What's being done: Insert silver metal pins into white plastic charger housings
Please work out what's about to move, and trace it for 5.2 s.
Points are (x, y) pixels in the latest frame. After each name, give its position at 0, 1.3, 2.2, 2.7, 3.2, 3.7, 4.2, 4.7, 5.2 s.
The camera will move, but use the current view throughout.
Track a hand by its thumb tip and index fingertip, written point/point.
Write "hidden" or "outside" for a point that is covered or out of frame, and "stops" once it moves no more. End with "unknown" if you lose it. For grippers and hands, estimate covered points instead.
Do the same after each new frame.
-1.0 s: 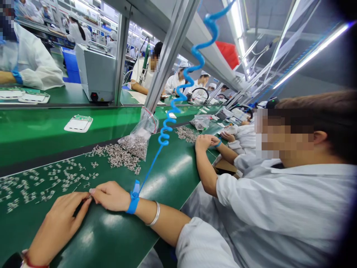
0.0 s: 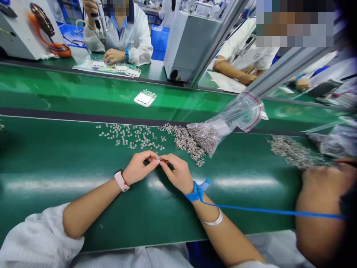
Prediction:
small tangle of silver metal pins: (159, 159) (153, 170) (159, 159) stops
left hand: (159, 161)/(159, 161) (155, 157)/(157, 155) (158, 160)/(160, 161) (155, 159)/(156, 161) (153, 158)/(154, 163) (154, 160)/(153, 157) (159, 162)/(162, 156) (157, 159)/(162, 158) (153, 160)/(154, 164)
right hand: (162, 162)/(157, 161) (156, 172)/(155, 173) (161, 163)/(159, 163) (159, 161)/(159, 161) (159, 162)/(158, 161) (162, 160)/(160, 162) (163, 160)/(161, 164) (162, 161)/(161, 165) (166, 160)/(162, 162)

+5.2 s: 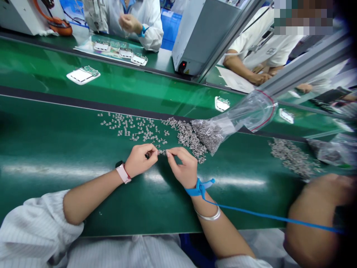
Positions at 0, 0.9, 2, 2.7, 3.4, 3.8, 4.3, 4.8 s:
left hand: (156, 153)/(157, 158) (160, 153)/(159, 160) (159, 152)/(161, 155) (158, 156)/(157, 162) (157, 155)/(155, 162) (159, 153)/(157, 160) (160, 152)/(158, 161) (163, 157)/(159, 166)
right hand: (169, 153)/(166, 156) (166, 157)/(165, 156) (163, 153)/(162, 150) (165, 154)/(164, 150) (165, 159)/(161, 157) (162, 155)/(160, 151) (162, 156)/(162, 158) (170, 157)/(168, 161)

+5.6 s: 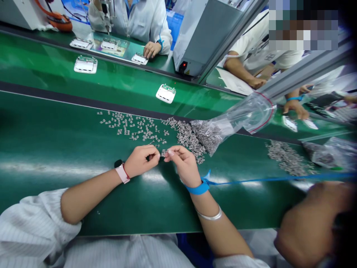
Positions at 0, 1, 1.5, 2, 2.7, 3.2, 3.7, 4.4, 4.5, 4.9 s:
right hand: (168, 152)/(167, 153) (168, 163)/(171, 164) (169, 161)/(165, 168) (166, 152)/(159, 153) (163, 157)/(161, 155) (164, 158)/(162, 154) (168, 156)/(166, 158) (164, 156)/(163, 154) stops

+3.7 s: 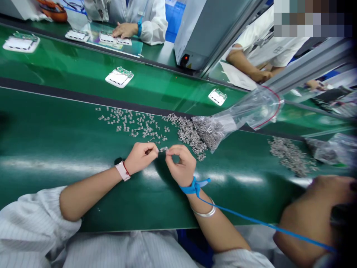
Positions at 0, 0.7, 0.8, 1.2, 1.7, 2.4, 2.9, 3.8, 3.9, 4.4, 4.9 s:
left hand: (155, 152)/(156, 159) (162, 150)/(160, 158) (161, 151)/(160, 158) (163, 153)/(162, 160) (161, 151)/(157, 161) (162, 150)/(161, 147) (163, 156)/(165, 155) (157, 153)/(157, 157) (158, 151)/(157, 155) (160, 149)/(162, 151) (160, 150)/(163, 150)
right hand: (169, 153)/(167, 155) (165, 153)/(163, 151) (164, 153)/(164, 150) (165, 154)/(164, 151) (169, 155)/(162, 156) (172, 147)/(170, 144) (164, 151)/(165, 151) (161, 158)/(157, 159) (161, 158)/(158, 159) (164, 150)/(159, 153) (162, 152)/(158, 158)

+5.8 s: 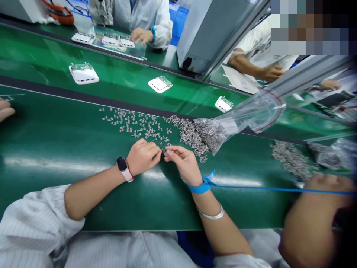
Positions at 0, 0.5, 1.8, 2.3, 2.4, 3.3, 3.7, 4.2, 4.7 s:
left hand: (161, 151)/(158, 155) (158, 146)/(158, 151) (162, 150)/(167, 150) (161, 149)/(162, 152) (161, 149)/(161, 153) (162, 151)/(161, 156) (162, 149)/(163, 153) (161, 151)/(161, 156) (160, 152)/(157, 158)
right hand: (167, 151)/(165, 148) (164, 158)/(158, 158) (164, 152)/(160, 153) (166, 152)/(167, 149) (167, 153)/(167, 149) (167, 159)/(160, 159) (163, 154)/(160, 149) (166, 152)/(164, 152) (164, 153)/(163, 150)

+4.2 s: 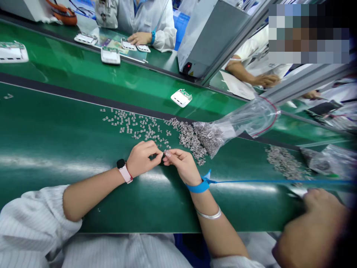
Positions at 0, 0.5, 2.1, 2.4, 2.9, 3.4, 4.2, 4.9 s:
white plastic charger housing: hidden (285, 192) hidden (242, 196) (164, 182) (148, 171) (143, 178) (143, 170)
left hand: (161, 153)/(161, 158) (160, 154)/(157, 160) (154, 148)/(156, 145) (164, 162)/(165, 159) (164, 207)/(168, 193) (163, 190)/(159, 177) (147, 177)/(150, 172) (150, 195)/(149, 181)

